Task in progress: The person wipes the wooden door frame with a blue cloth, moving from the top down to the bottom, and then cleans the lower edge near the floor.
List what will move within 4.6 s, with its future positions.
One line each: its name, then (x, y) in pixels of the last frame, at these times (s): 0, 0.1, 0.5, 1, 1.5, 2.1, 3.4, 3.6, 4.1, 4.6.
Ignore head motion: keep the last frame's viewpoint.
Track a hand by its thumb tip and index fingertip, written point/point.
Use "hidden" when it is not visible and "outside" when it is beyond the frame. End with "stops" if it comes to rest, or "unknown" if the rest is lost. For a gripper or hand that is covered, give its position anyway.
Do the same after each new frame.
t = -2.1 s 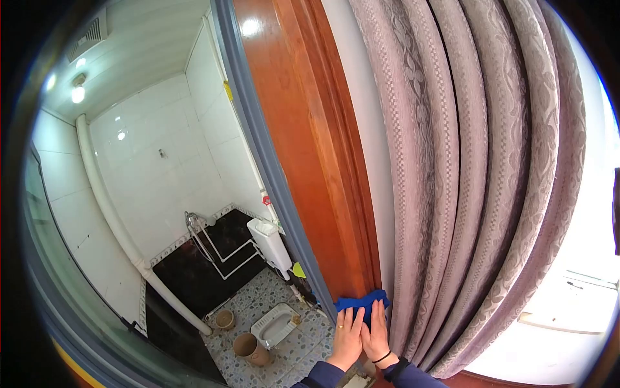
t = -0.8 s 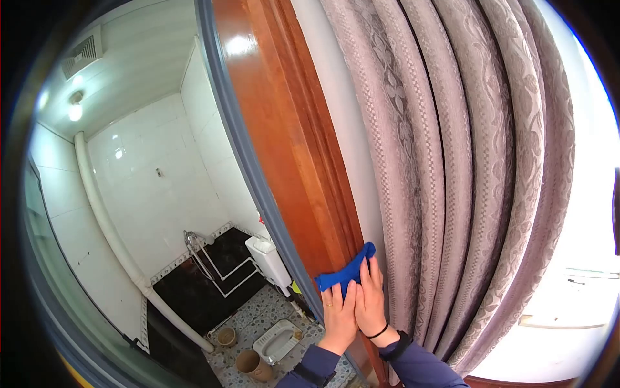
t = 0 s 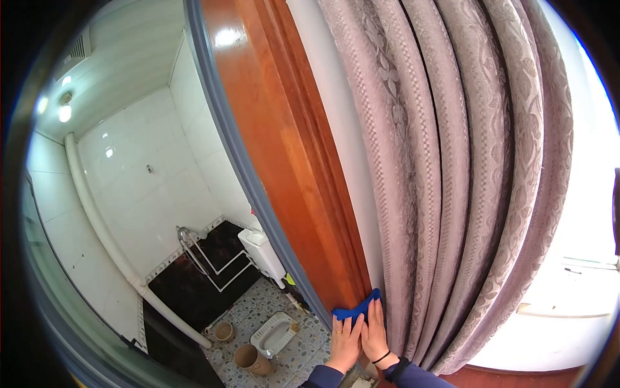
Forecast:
blue cloth: (357, 310) (355, 309) (334, 253) (344, 275) (357, 300) (317, 145) (356, 296) (360, 307) (366, 324) (362, 310)
left hand: (361, 333)/(360, 316) (359, 332)/(360, 314) (342, 284)/(339, 259) (352, 300)/(347, 281) (365, 322)/(359, 305) (337, 195)/(314, 155) (363, 314)/(355, 302) (368, 325)/(360, 312) (374, 341)/(365, 327) (369, 328)/(357, 315)
right hand: (364, 322)/(373, 300) (362, 320)/(372, 298) (344, 267)/(355, 235) (353, 286)/(361, 260) (368, 310)/(371, 286) (338, 167)/(343, 121) (370, 305)/(369, 282) (373, 315)/(372, 293) (379, 331)/(376, 310) (376, 317)/(373, 296)

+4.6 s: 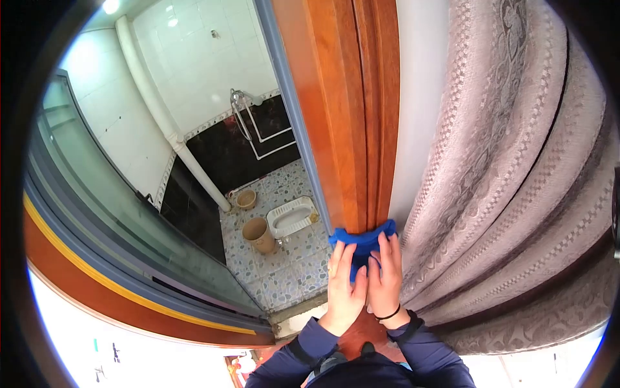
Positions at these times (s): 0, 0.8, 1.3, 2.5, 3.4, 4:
blue cloth: (362, 243) (359, 256) (359, 271) (354, 254) (357, 259) (365, 230)
left hand: (358, 269)/(352, 247) (350, 263)/(343, 254) (350, 276)/(345, 269) (353, 262)/(341, 254) (356, 266)/(345, 261) (358, 249)/(352, 237)
right hand: (374, 261)/(383, 234) (371, 268)/(369, 254) (372, 281)/(367, 269) (369, 267)/(366, 252) (370, 269)/(369, 254) (377, 236)/(390, 207)

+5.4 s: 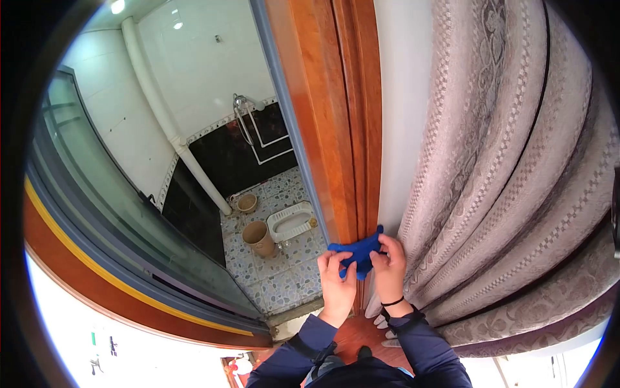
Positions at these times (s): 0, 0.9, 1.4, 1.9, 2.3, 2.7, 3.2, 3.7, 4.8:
blue cloth: (358, 252) (357, 257) (358, 269) (325, 231) (311, 203) (320, 231) (329, 252) (321, 232) (324, 248)
left hand: (353, 265)/(349, 255) (355, 266)/(345, 258) (348, 276)/(344, 271) (316, 230)/(312, 219) (320, 228)/(317, 199) (324, 254)/(323, 231) (334, 272)/(331, 251) (320, 256)/(322, 229) (328, 264)/(329, 249)
right hand: (373, 254)/(378, 237) (369, 262)/(377, 245) (364, 276)/(376, 261) (335, 257)/(336, 240) (325, 243)/(321, 223) (330, 261)/(327, 248) (333, 274)/(331, 263) (331, 260)/(331, 246) (329, 268)/(326, 257)

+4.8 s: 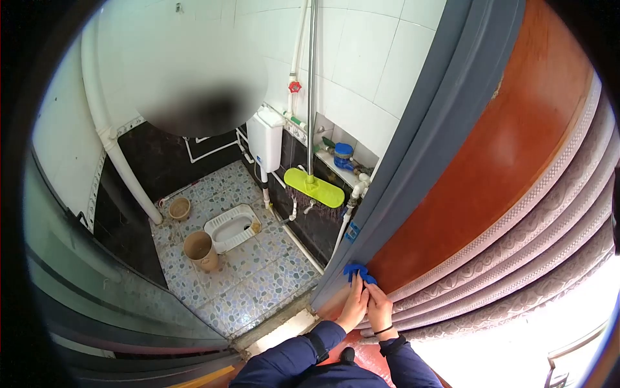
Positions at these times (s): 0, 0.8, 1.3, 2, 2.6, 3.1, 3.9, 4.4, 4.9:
blue cloth: (358, 273) (389, 216) (364, 247) (350, 268) (386, 226) (358, 256) (355, 259) (398, 165) (375, 210)
left hand: (366, 289)/(359, 272) (400, 246)/(395, 216) (371, 266)/(367, 246) (352, 277)/(348, 266) (400, 252)/(397, 225) (367, 270)/(360, 254) (356, 267)/(354, 258) (386, 187)/(391, 162) (365, 223)/(367, 204)
right hand: (373, 294)/(367, 283) (398, 251)/(402, 230) (374, 273)/(373, 258) (364, 290)/(358, 276) (396, 258)/(400, 237) (366, 280)/(365, 271) (367, 284)/(363, 269) (396, 217)/(402, 188) (372, 242)/(376, 222)

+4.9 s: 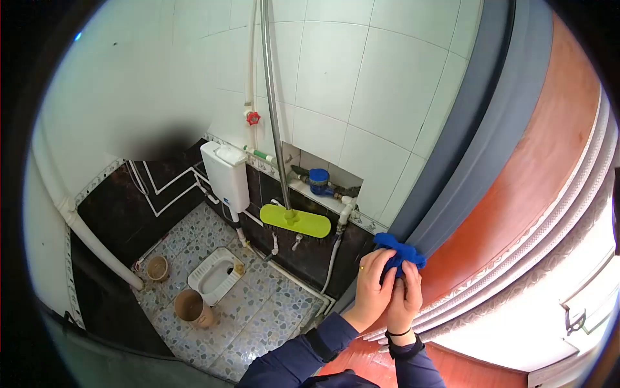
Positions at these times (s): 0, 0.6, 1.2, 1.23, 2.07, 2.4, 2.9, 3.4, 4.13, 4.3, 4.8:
blue cloth: (398, 252) (375, 281) (365, 291) (365, 289) (377, 273) (367, 287) (357, 296) (370, 275) (354, 296) (356, 286) (376, 229)
left hand: (392, 268)/(391, 251) (368, 290)/(365, 275) (361, 299)/(357, 290) (363, 297)/(358, 288) (374, 284)/(371, 270) (362, 294)/(358, 283) (354, 301)/(351, 294) (373, 289)/(369, 273) (351, 302)/(349, 294) (353, 295)/(351, 286) (375, 255)/(371, 225)
right hand: (401, 282)/(402, 264) (379, 303)/(378, 289) (371, 310)/(370, 298) (372, 309)/(372, 297) (382, 296)/(380, 283) (371, 307)/(368, 295) (363, 316)/(361, 303) (381, 297)/(380, 284) (359, 314)/(356, 298) (360, 308)/(360, 291) (383, 263)/(384, 236)

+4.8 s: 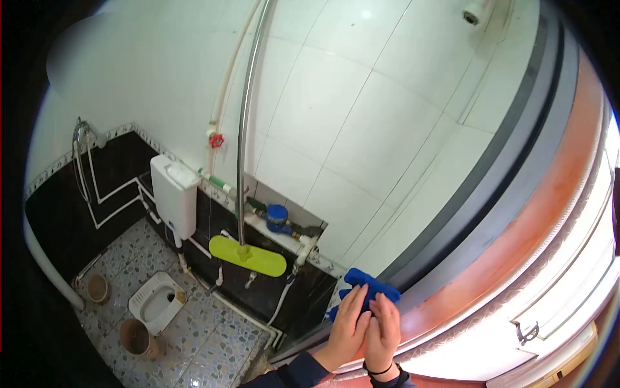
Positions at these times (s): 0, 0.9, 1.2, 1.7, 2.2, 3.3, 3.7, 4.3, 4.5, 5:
blue cloth: (368, 289) (522, 115) (514, 128) (464, 198) (523, 116) (432, 232) (464, 203) (393, 267) (381, 279) (423, 237)
left hand: (368, 313)/(363, 286) (527, 115)/(512, 92) (514, 136)/(502, 108) (463, 212)/(457, 180) (532, 125)/(510, 95) (432, 250)/(430, 215) (471, 219)/(461, 181) (393, 282)/(390, 254) (382, 292)/(378, 267) (435, 257)/(422, 224)
right hand: (376, 319)/(379, 297) (421, 301)/(433, 281) (414, 300)/(429, 280) (426, 312)/(445, 290) (416, 305)/(404, 306) (400, 306)/(392, 312) stops

